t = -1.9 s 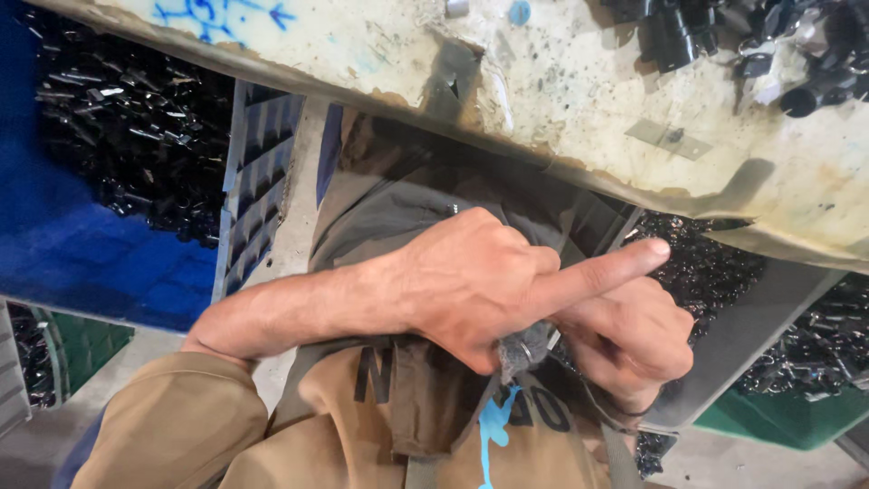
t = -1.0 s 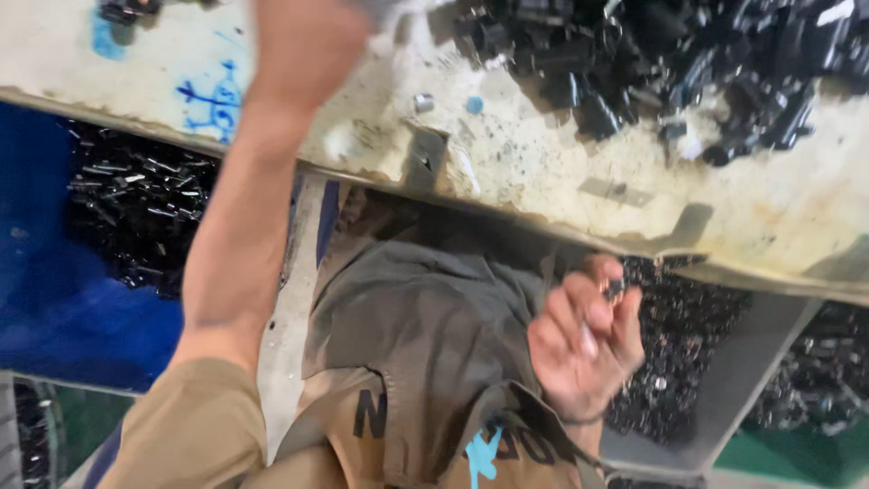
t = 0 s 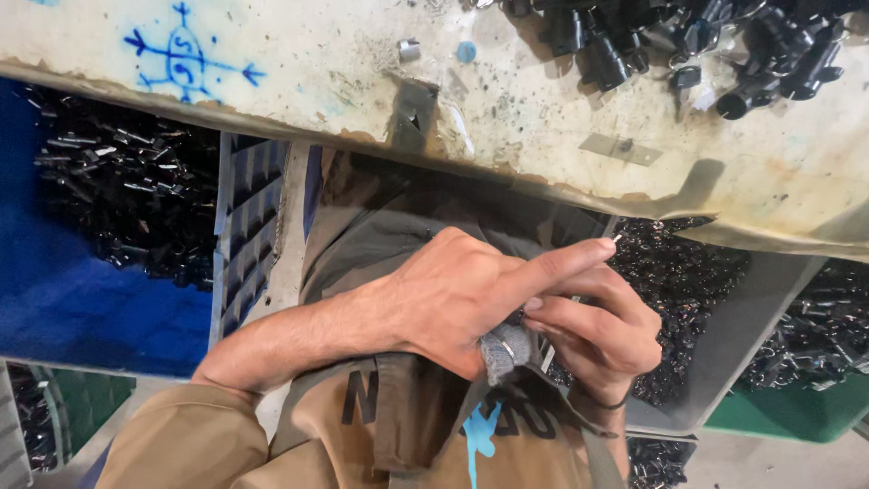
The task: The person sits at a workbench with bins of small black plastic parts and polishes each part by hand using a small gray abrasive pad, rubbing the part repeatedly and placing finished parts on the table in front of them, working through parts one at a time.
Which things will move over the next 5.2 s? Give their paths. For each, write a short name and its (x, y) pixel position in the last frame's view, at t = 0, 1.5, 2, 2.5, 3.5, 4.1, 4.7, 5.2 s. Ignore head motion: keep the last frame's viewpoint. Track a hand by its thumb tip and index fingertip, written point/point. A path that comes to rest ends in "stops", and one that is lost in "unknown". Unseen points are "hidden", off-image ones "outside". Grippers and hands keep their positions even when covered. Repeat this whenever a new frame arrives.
black cylindrical lock housing: hidden hidden hidden hidden hidden hidden outside (517, 290)
handful of small black switch inserts: hidden (581, 312) (622, 319) (710, 340) hidden (613, 253) (579, 269) (575, 259)
right hand: (522, 322)/(542, 300) (577, 264)/(612, 276) (654, 297)/(656, 283) (759, 324)/(770, 295) (539, 303)/(557, 293) (633, 254)/(619, 238) (610, 276)/(591, 256) (532, 291)/(543, 279)

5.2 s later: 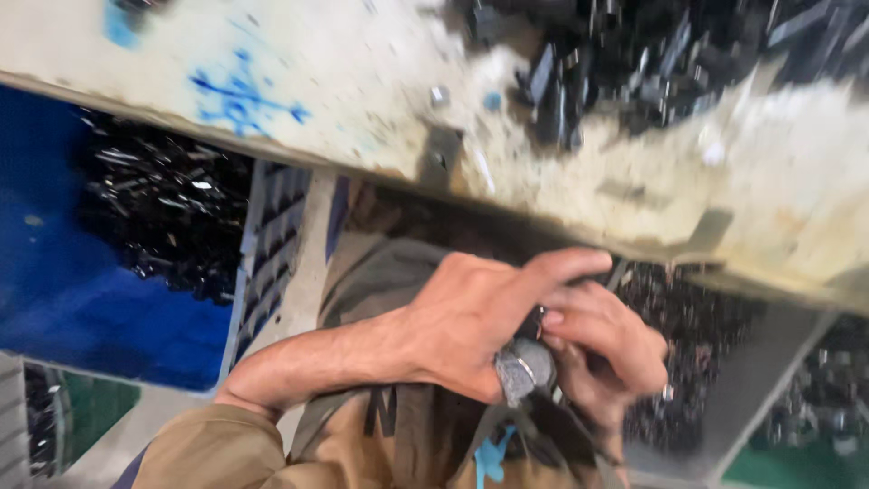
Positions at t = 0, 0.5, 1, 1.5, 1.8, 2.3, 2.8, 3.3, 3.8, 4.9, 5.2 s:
black cylindrical lock housing: hidden hidden hidden outside (366, 110) (370, 232) (459, 284) (487, 300) hidden hidden hidden
black cylindrical lock housing: hidden hidden hidden hidden hidden hidden (488, 59) (488, 59) (488, 59) (489, 265) (480, 262)
handful of small black switch inserts: (588, 296) (585, 286) (590, 281) (595, 274) (565, 268) (482, 129) (558, 286) (552, 288) hidden (600, 312) (625, 299)
left hand: (538, 364)/(589, 249) (390, 271)/(407, 189) (494, 65)/outside (538, 8)/outside (406, 131)/(408, 123) (413, 250)/(405, 218) (502, 289)/(487, 261) (522, 313)/(522, 281) (490, 367)/(566, 256) (523, 295)/(518, 233) (526, 277)/(558, 159)
right hand: (545, 326)/(556, 314) (582, 288)/(578, 247) (623, 280)/(604, 236) (618, 271)/(606, 236) (592, 233)/(560, 243) (514, 103)/(481, 67) (593, 283)/(580, 263) (575, 302)/(571, 281) (531, 335)/(529, 314) (622, 322)/(625, 298) (647, 310)/(651, 291)

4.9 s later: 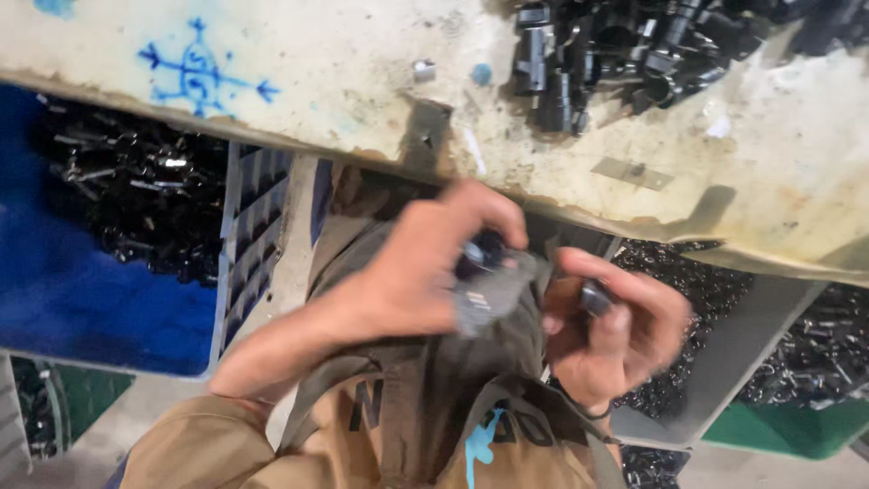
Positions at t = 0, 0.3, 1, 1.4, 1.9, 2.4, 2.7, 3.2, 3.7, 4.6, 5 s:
black cylindrical lock housing: hidden hidden hidden hidden hidden (450, 239) (482, 262) (531, 319) hidden hidden hidden
handful of small black switch inserts: (595, 297) (621, 284) hidden hidden (584, 288) (592, 253) (584, 287) hidden hidden hidden (604, 282)
left hand: (516, 283)/(511, 219) (519, 266)/(555, 141) (489, 345)/(557, 224) (412, 263)/(460, 203) (530, 73)/(551, 46) (483, 273)/(482, 238) (510, 294)/(516, 221) (537, 370)/(583, 247) (544, 368)/(601, 285) (479, 388)/(590, 270) (342, 214)/(346, 138)
right hand: (617, 309)/(621, 283) (644, 296)/(648, 274) (515, 318)/(523, 296) (504, 282)/(493, 264) (618, 279)/(579, 249) (620, 249)/(590, 232) (621, 304)/(617, 270) (544, 323)/(564, 315) (557, 326)/(580, 320) (524, 376)/(515, 333) (646, 274)/(616, 248)

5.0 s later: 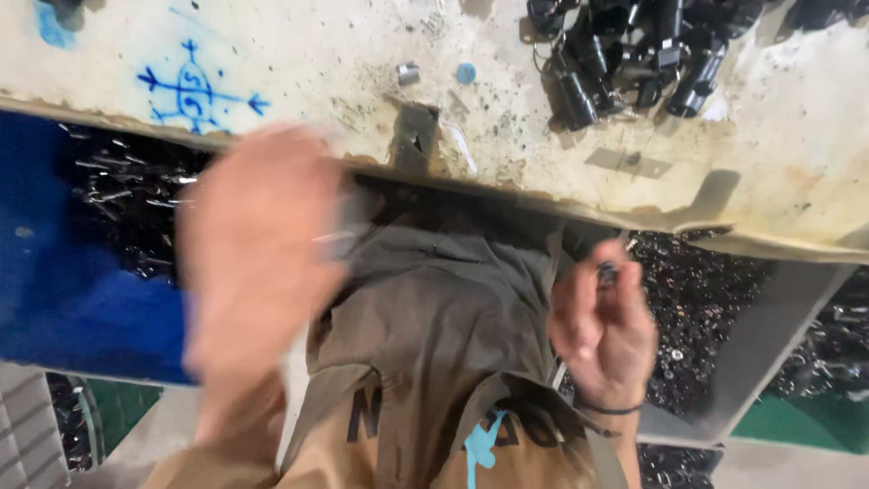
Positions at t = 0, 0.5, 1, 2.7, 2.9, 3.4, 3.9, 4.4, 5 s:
black cylindrical lock housing: (570, 98) (500, 121) (542, 314) hidden hidden hidden hidden hidden hidden
black cylindrical lock housing: hidden hidden hidden hidden hidden outside (504, 258) hidden hidden
black cylindrical lock housing: hidden hidden hidden hidden hidden hidden (453, 124) (453, 124) (432, 173)
handful of small black switch inserts: hidden hidden hidden hidden (657, 314) (770, 352) (611, 311) (605, 296) (596, 278)
left hand: (339, 221)/(337, 145) (535, 169)/(514, 114) (518, 352)/(584, 234) unknown
right hand: (650, 265)/(617, 240) (642, 272)/(621, 245) (569, 312)/(582, 308) (600, 260)/(614, 246) (703, 306)/(696, 289) (800, 355)/(789, 342) (643, 312)/(639, 295) (546, 335)/(548, 306) (640, 245)/(593, 231)

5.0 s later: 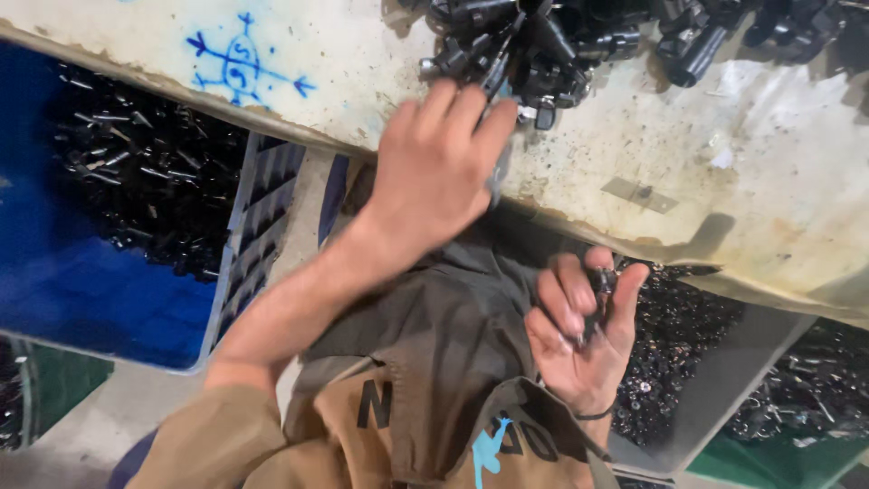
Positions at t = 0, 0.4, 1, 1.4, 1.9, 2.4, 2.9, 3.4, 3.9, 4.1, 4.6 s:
black cylindrical lock housing: (468, 177) (453, 205) (541, 321) hidden hidden hidden hidden hidden hidden hidden hidden
handful of small black switch inserts: (597, 299) (586, 312) (565, 324) (593, 299) (622, 273) (606, 309) (588, 320) (562, 368) (596, 326) (614, 303) hidden
left hand: (501, 149)/(506, 94) (519, 258)/(507, 208) (529, 377)/(595, 253) (470, 364)/(584, 251) (280, 231)/(250, 152) (481, 54)/(472, 26) (546, 345)/(565, 248) (498, 372)/(609, 264) (511, 364)/(616, 264) (346, 266)/(354, 178) (451, 7)/outside
right hand: (642, 272)/(601, 254) (643, 303)/(612, 279) (569, 344)/(586, 331) (529, 337)/(539, 315) (673, 271)/(643, 244) (653, 298)/(630, 272) (605, 321)/(638, 298) (562, 339)/(572, 319) (579, 329)/(586, 312) (672, 271)/(630, 261) (650, 334)/(632, 329)

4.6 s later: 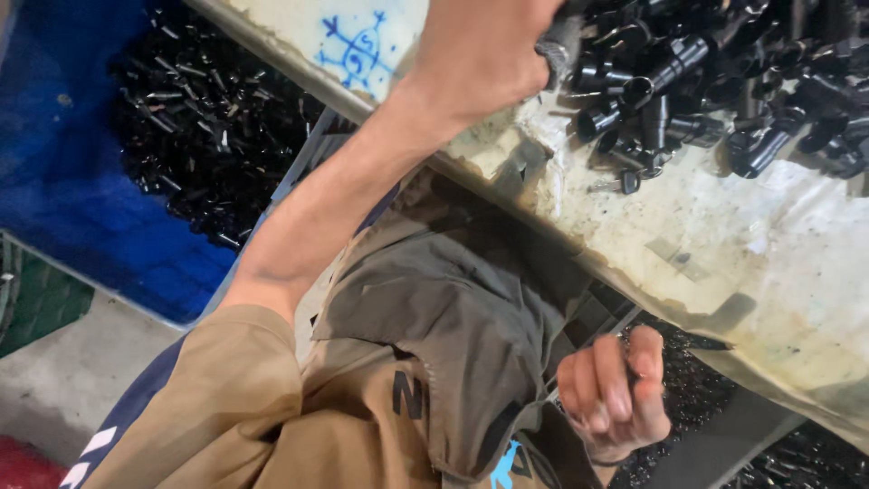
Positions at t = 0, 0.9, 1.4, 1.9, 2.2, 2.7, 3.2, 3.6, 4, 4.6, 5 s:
black cylindrical lock housing: hidden hidden hidden (606, 86) (552, 261) hidden hidden hidden hidden hidden hidden
black cylindrical lock housing: hidden hidden hidden (627, 182) (627, 182) (627, 182) (627, 182) (627, 182) (637, 163) (580, 338) hidden
handful of small black switch inserts: hidden hidden (630, 330) (642, 347) (630, 343) (636, 339) (641, 335) (645, 333) (637, 364) (619, 375) hidden
left hand: (548, 52)/(563, 3) (557, 394)/(679, 309) (341, 188)/(343, 100) (612, 131)/(633, 80) (589, 275)/(602, 233) (498, 388)/(629, 304) (478, 408)/(618, 310) (348, 222)/(375, 127) (607, 190)/(648, 147) (579, 392)/(626, 298) (499, 412)/(636, 316)
right hand: (668, 388)/(654, 379) (628, 368)/(648, 374) (662, 328)/(658, 288) (660, 351)/(684, 325) (654, 356)/(653, 340) (569, 375)/(581, 359) (561, 373)/(572, 356) (688, 341)/(680, 309) (670, 366)/(645, 359) (615, 390)/(650, 380) (553, 384)/(568, 362)

